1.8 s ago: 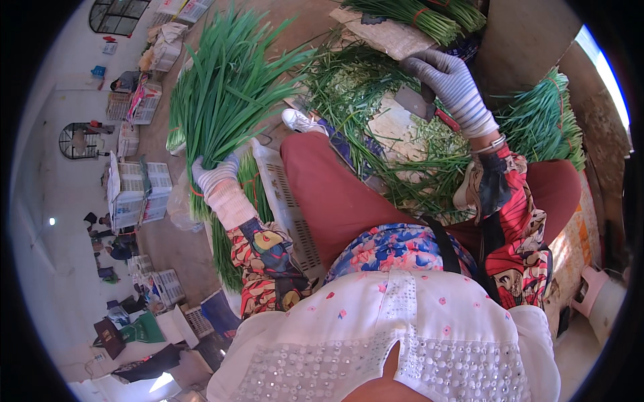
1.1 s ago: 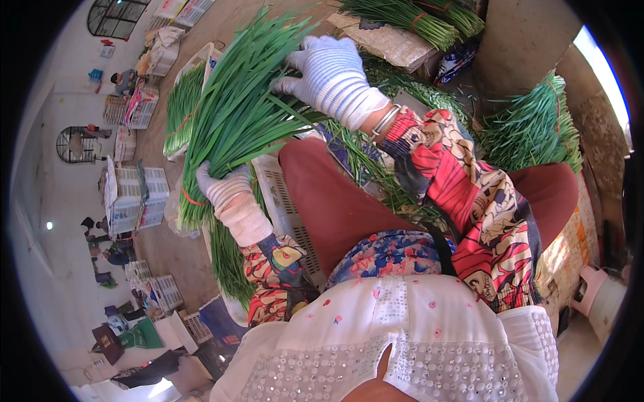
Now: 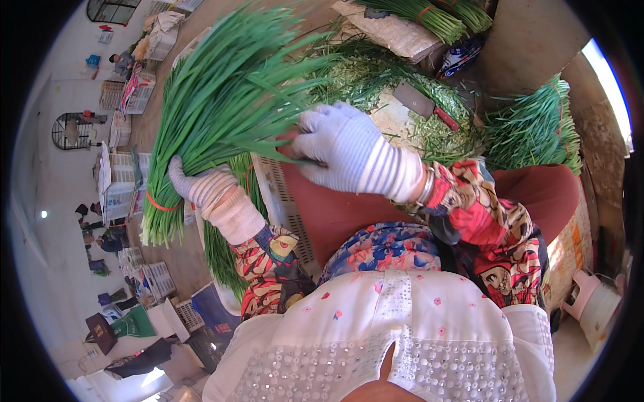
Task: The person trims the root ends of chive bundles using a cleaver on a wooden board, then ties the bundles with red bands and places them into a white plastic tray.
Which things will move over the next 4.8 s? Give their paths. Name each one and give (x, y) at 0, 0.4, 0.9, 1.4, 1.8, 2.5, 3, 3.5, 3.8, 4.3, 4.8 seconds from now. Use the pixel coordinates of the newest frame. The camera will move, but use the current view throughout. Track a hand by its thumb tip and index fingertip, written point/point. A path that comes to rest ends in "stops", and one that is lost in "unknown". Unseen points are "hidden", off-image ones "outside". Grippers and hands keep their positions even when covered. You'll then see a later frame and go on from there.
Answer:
chive bundle tied with a red band: (206, 123) (192, 138) (199, 135) (283, 97) (335, 114) (366, 140) (359, 140) (361, 149) (363, 150) (364, 147) (366, 134)
left hand: (177, 153)/(179, 138) (175, 164)/(173, 156) (182, 157)/(180, 148) (274, 110)/(267, 94) (322, 129)/(325, 109) (358, 151)/(353, 129) (386, 146)/(367, 116) (395, 152)/(381, 127) (398, 152)/(383, 131) (396, 155)/(377, 130) (399, 136)/(382, 103)
right hand: (304, 162)/(303, 147) (383, 131)/(382, 124) (386, 97)/(400, 86) (386, 85)/(385, 76) (390, 140)/(386, 123) (442, 133)/(445, 114) (406, 113)/(404, 108) (396, 123)/(401, 117) (396, 126)/(402, 127) (426, 106)/(428, 102) (438, 130)/(444, 115)

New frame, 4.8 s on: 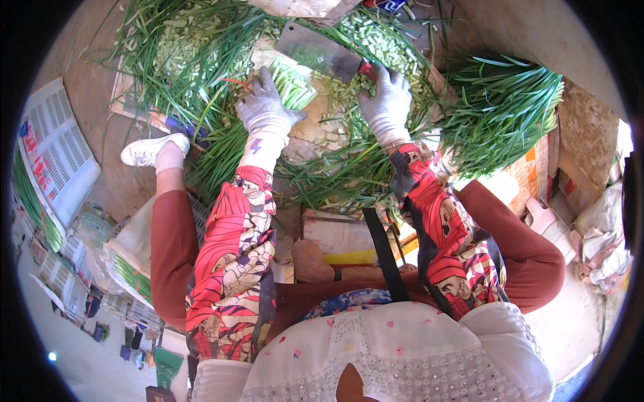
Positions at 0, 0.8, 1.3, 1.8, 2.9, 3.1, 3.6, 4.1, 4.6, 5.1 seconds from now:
chive bundle tied with a red band: (252, 129) (245, 137) (244, 138) (243, 136) (243, 142) (242, 134) (241, 138) (239, 136) (237, 128) (225, 129)
cleaver with a red handle: (328, 56) (329, 84) (310, 90) (313, 98) (338, 60) (337, 64) (308, 98) (303, 89) (303, 86) (276, 68)
left hand: (305, 111)/(262, 63) (298, 99)/(269, 76) (297, 96)/(275, 73) (290, 94)/(278, 77) (300, 115)/(268, 89) (300, 103)/(270, 74) (294, 96)/(275, 78) (291, 98)/(274, 79) (295, 103)/(268, 83) (280, 98)/(258, 83)
right hand: (368, 89)/(379, 65) (356, 111)/(355, 91) (345, 122)/(351, 115) (347, 128)/(354, 119) (363, 103)/(367, 89) (357, 106)/(362, 92) (342, 129)/(346, 115) (333, 117)/(344, 120) (325, 120)/(326, 118) (308, 104)/(312, 103)

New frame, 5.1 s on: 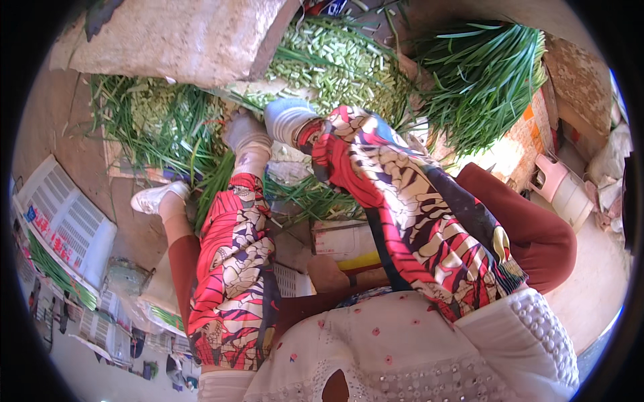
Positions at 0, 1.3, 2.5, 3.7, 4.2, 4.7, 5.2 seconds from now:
chive bundle tied with a red band: (223, 163) (234, 159) (228, 164) (250, 252) (230, 374) (158, 357) (176, 379)
cleaver with a red handle: (250, 106) (287, 109) (271, 105) (322, 152) stops
left hand: (268, 122)/(243, 112) (283, 121)/(252, 104) (283, 120)/(245, 105) (307, 241)/(250, 230) (216, 389)/(196, 331) (164, 378)/(133, 343) (190, 377)/(167, 375)
right hand: (294, 125)/(298, 122) (316, 133)/(322, 130) (312, 122)/(312, 115) (302, 217)/(294, 246) outside/(155, 379) (344, 325)/(319, 330) (326, 381)/(306, 391)

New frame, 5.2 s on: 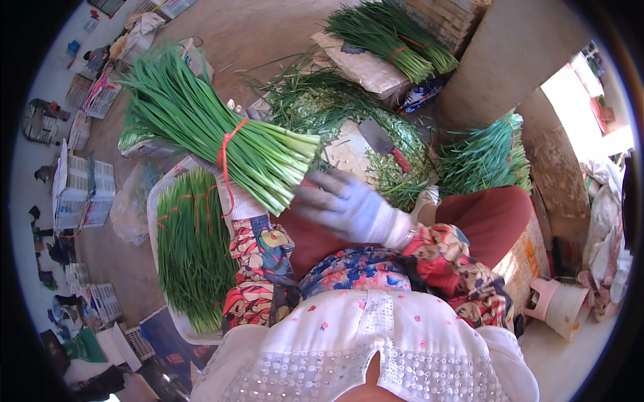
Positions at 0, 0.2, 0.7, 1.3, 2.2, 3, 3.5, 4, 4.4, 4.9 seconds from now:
chive bundle tied with a red band: (216, 131) (193, 143) (166, 164) (169, 173) (210, 144) (226, 150) (249, 138) (257, 137) (238, 132) (234, 136)
left hand: (217, 147)/(231, 116) (212, 151)/(234, 123) (182, 165)/(190, 144) (162, 141)/(163, 126) (219, 148)/(209, 121) (262, 136)/(240, 112) (212, 146)/(237, 117) (221, 145)/(242, 118) (206, 129)/(228, 106) unknown
right hand: (327, 221)/(306, 207) (325, 189)/(328, 155) (390, 209)/(388, 202) (291, 183)/(284, 165) (293, 129)/(290, 98) (430, 134)/(415, 121) (308, 147)/(291, 125) (314, 137)/(311, 123) (554, 127)/(548, 100) (345, 143)/(333, 128)

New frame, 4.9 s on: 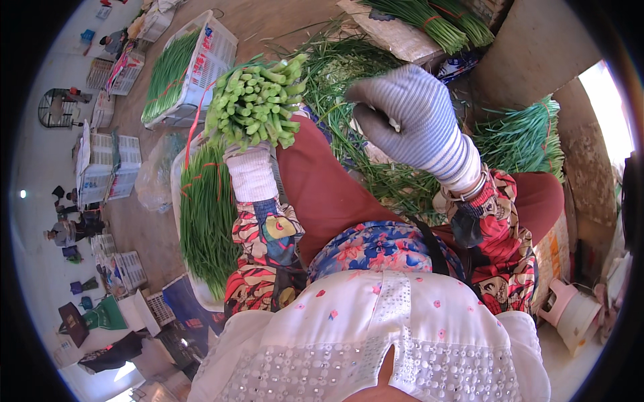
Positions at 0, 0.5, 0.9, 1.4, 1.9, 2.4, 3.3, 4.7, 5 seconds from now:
chive bundle tied with a red band: (258, 103) (255, 107) (252, 110) (266, 98) (252, 84) (242, 100) (189, 110) (288, 55) (339, 74)
right hand: (366, 113)/(353, 97) (287, 112)/(281, 71) (287, 116)/(277, 85) (301, 98)/(300, 86) (408, 132)/(397, 114) (292, 130)/(301, 117) (532, 119)/(531, 116) (373, 91)/(374, 42) (356, 95)/(351, 56)

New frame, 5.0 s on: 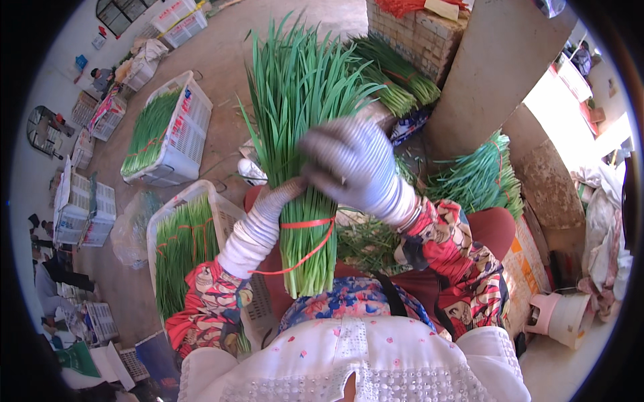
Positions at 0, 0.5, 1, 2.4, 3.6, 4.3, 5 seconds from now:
chive bundle tied with a red band: (302, 151) (305, 176) (299, 185) (264, 162) (191, 173) (197, 170) (204, 175)
left hand: (300, 183)/(310, 168) (294, 186)/(304, 181) (278, 166)/(306, 166) (239, 182)/(236, 152) (162, 201)/(163, 175) (128, 212)/(143, 185) (132, 209)/(143, 182)
right hand: (314, 172)/(310, 141) (370, 119)/(370, 117) (330, 219)/(304, 213) (321, 135)/(312, 101) (247, 169)/(246, 174) (378, 189)/(375, 178) (258, 197)/(277, 186)

